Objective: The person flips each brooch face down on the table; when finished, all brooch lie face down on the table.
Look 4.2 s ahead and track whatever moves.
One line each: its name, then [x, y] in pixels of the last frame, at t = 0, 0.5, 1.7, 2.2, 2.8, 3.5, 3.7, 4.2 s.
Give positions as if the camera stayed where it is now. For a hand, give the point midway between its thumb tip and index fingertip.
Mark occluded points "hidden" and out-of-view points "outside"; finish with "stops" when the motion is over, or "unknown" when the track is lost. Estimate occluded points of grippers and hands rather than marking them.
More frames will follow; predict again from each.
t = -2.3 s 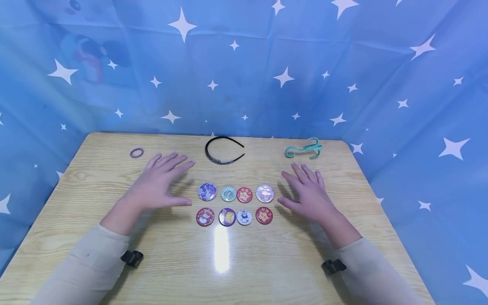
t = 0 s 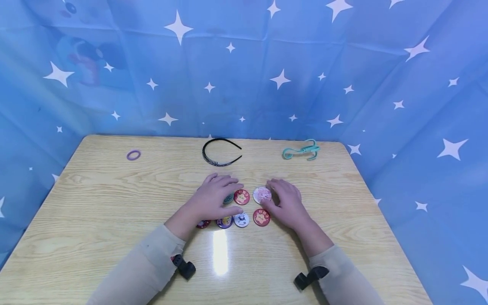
left hand: [248, 197] [252, 196] [260, 196] stops

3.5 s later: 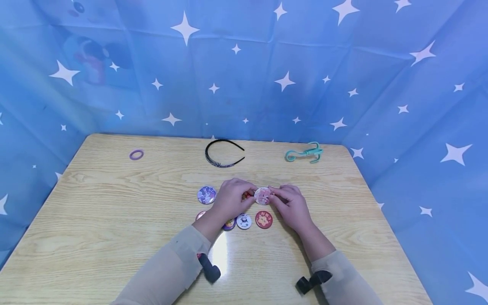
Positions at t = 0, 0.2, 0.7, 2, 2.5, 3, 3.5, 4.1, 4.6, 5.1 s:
left hand: [263, 194] [263, 194] [264, 195] [264, 198] [263, 200] [264, 200] [263, 200] [264, 198] [256, 194] [247, 196]
right hand: [275, 194] [275, 194] [276, 194] [274, 196] [272, 196] [272, 197] [272, 198] [269, 197] [258, 195] [253, 197]

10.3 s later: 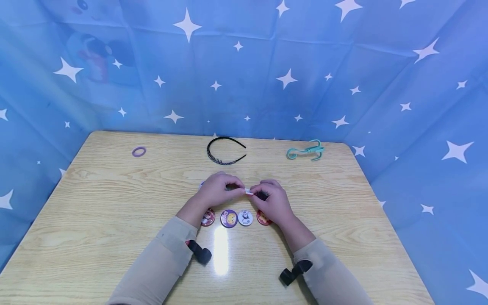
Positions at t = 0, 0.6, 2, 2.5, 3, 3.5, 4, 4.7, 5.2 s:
left hand: [251, 191] [250, 195] [247, 191] [237, 182] [228, 181] [227, 191] stops
right hand: [255, 194] [254, 198] [254, 198] [256, 192] [250, 191] [237, 192] [236, 194] stops

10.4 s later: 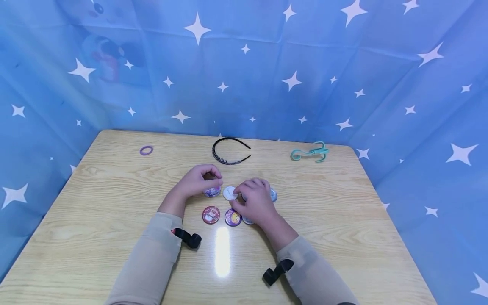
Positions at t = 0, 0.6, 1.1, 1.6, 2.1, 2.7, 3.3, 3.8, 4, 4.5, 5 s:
left hand: [227, 181] [209, 185] stops
right hand: [238, 198] [230, 195] [224, 189] [223, 189] [221, 190] [222, 189] [222, 187] [224, 185] [223, 184] [224, 187] [224, 189]

